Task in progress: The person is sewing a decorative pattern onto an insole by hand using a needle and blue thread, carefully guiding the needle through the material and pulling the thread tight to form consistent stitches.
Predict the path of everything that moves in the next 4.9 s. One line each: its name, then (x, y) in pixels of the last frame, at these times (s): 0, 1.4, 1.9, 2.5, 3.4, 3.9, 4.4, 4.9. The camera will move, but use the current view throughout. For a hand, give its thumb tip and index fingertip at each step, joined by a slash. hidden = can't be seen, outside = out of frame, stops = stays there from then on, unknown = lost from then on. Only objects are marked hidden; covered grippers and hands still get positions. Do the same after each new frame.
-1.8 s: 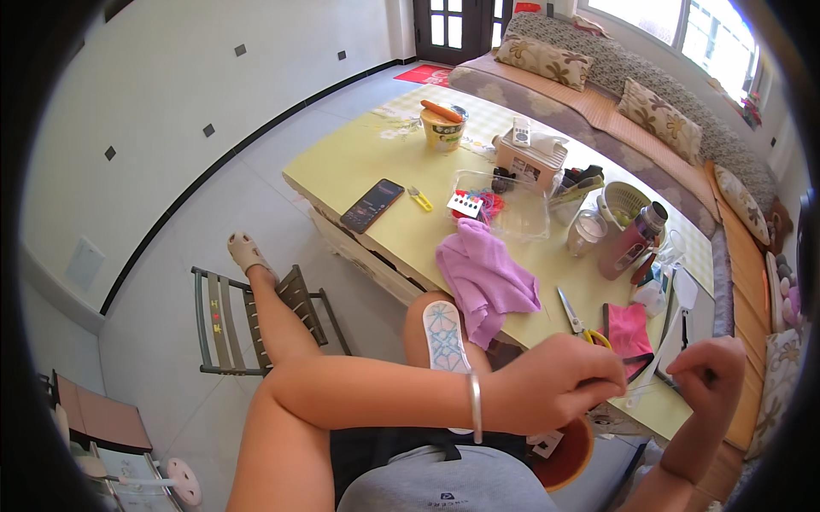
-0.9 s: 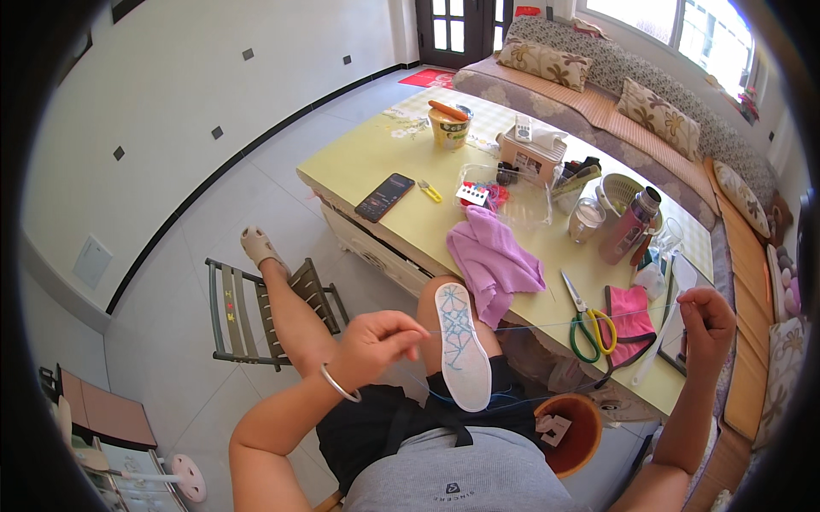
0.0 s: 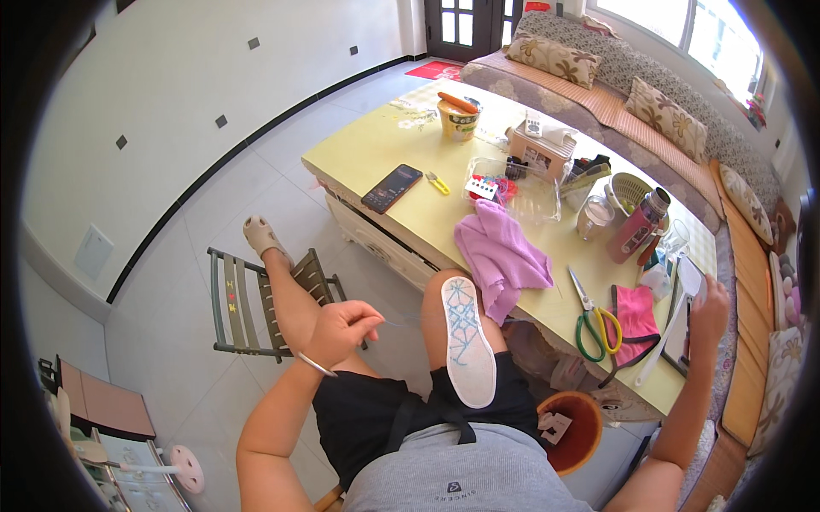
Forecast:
blue thread: (525, 321) (538, 327) (571, 322) (581, 318) (470, 326) (436, 360) stops
sewing needle: hidden (562, 284) hidden hidden (454, 356) (429, 364) stops
left hand: (378, 321)/(381, 323) (526, 309)/(532, 301) (558, 297)/(553, 297) (554, 288)/(552, 285) (441, 355)/(445, 353) (422, 369)/(424, 365) (429, 375)/(433, 373) (424, 368)/(429, 367)
right hand: (707, 290)/(713, 276) (560, 325)/(553, 327) (585, 323)/(580, 322) (593, 320)/(588, 321) (477, 319)/(471, 324) (442, 350)/(441, 353) (437, 370)/(426, 356) (448, 356)/(444, 357)

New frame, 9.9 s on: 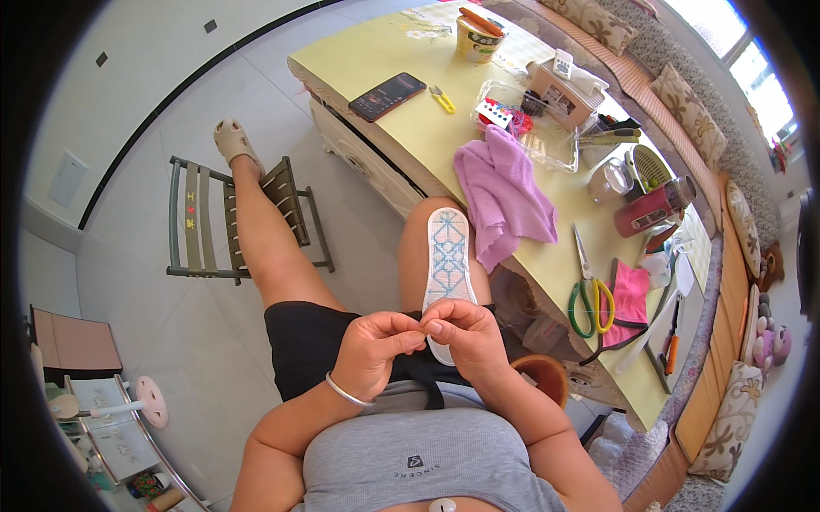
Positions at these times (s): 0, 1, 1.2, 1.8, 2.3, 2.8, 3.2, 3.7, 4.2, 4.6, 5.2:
blue thread: (425, 328) (440, 316) (434, 324) stops
right hand: (432, 325)/(428, 322) (449, 313)/(444, 311) (440, 317)/(434, 317) (436, 323)/(432, 322) (430, 324)/(428, 324) (430, 323)/(425, 322) (439, 312)/(426, 316) (437, 321)/(432, 305) (432, 327)/(430, 320) (431, 326)/(431, 322) (433, 328)/(433, 326)

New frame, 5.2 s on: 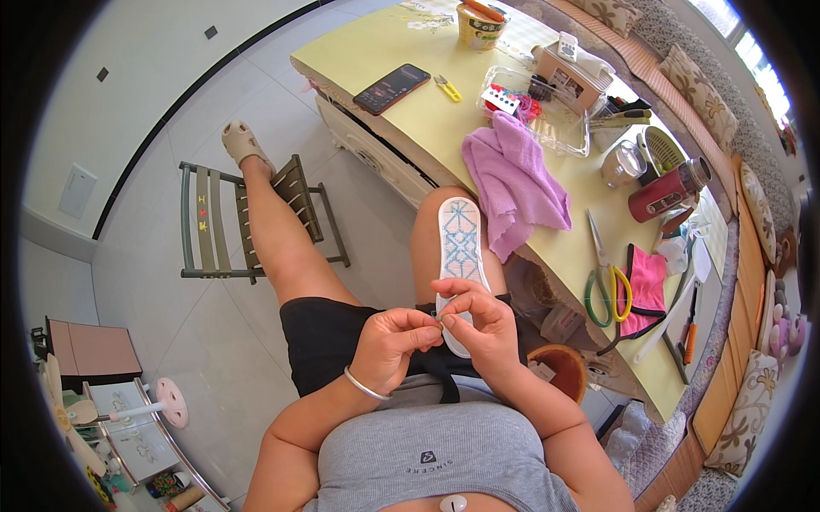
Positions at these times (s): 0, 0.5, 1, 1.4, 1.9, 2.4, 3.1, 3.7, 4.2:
blue thread: (441, 320) (444, 321) (441, 320) (437, 277) (502, 343) (431, 309) (427, 290) (432, 313) (464, 294)
left hand: (431, 329)/(434, 325) (431, 330)/(436, 326) (429, 325)/(434, 323) (343, 272)/(351, 272) (382, 295)/(377, 298) (440, 309)/(442, 279) (394, 296)/(402, 297) (419, 325)/(424, 320) (309, 292)/(310, 292)
right hand: (445, 320)/(445, 318) (447, 320)/(452, 318) (446, 319)/(452, 315) (543, 298)/(546, 299) (522, 288)/(520, 272) (446, 310)/(439, 296) (474, 309)/(460, 291) (472, 284)/(452, 272) (652, 272)/(645, 256)

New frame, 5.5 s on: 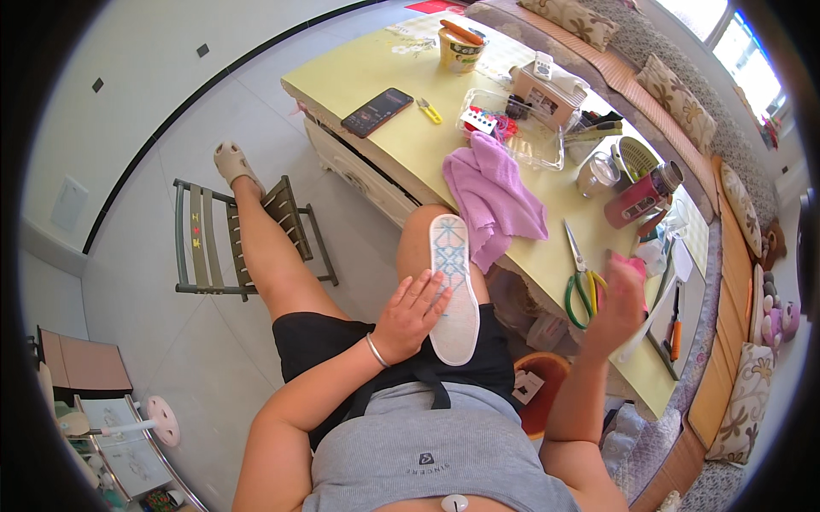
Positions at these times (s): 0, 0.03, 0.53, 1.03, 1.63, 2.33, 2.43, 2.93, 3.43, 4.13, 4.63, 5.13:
embroidered insole: (452, 288) (453, 288) (385, 255) (322, 251) (340, 252) (335, 259) (330, 264) (328, 270) (332, 264) (325, 268) stops
blue thread: hidden hidden (482, 316) (467, 326) (464, 293) stops
left hand: (428, 314)/(448, 290) (429, 314)/(448, 290) (386, 282)/(387, 265) (297, 270)/(318, 274) (308, 276)/(323, 272) (312, 276)/(324, 271) (312, 277)/(321, 270) (332, 282)/(329, 264) (348, 289)/(341, 270) (351, 289)/(326, 261) (345, 285)/(337, 268) (346, 285)/(334, 267)
right hand: (615, 277)/(612, 267) (597, 277)/(596, 268) (482, 255)/(475, 244) (355, 241)/(357, 242) (364, 252)/(370, 255) (361, 260)/(369, 261) (357, 264)/(365, 264) (355, 270)/(359, 271) (363, 262)/(363, 265) (357, 266)/(358, 270) (351, 282)/(359, 285) (355, 282)/(363, 287)

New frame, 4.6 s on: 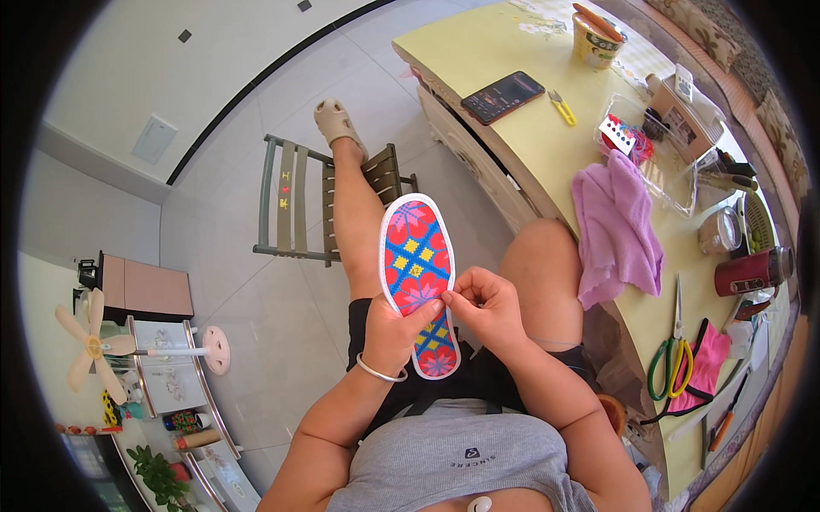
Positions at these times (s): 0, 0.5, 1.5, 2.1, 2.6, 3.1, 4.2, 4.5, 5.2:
embroidered insole: (419, 289) (419, 291) (422, 278) (421, 275) (431, 281) (424, 277) (394, 293) (398, 294) (425, 283)
blue thread: (556, 342) (558, 341) (556, 341) (554, 341) (555, 342) (555, 343) (543, 334) (543, 333) (568, 362)
left hand: (438, 300)/(433, 278) (440, 300)/(431, 276) (440, 293)/(416, 262) (441, 290)/(417, 265) (449, 291)/(413, 264) (446, 292)/(416, 269) (400, 287)/(432, 268) (403, 281)/(421, 257) (417, 299)/(437, 268)
right hand: (446, 294)/(454, 299) (450, 294)/(457, 302) (453, 286)/(457, 292) (454, 287)/(455, 292) (456, 288)/(459, 297) (456, 287)/(456, 295) (424, 320)/(425, 313) (420, 323)/(420, 313) (444, 304)/(439, 298)

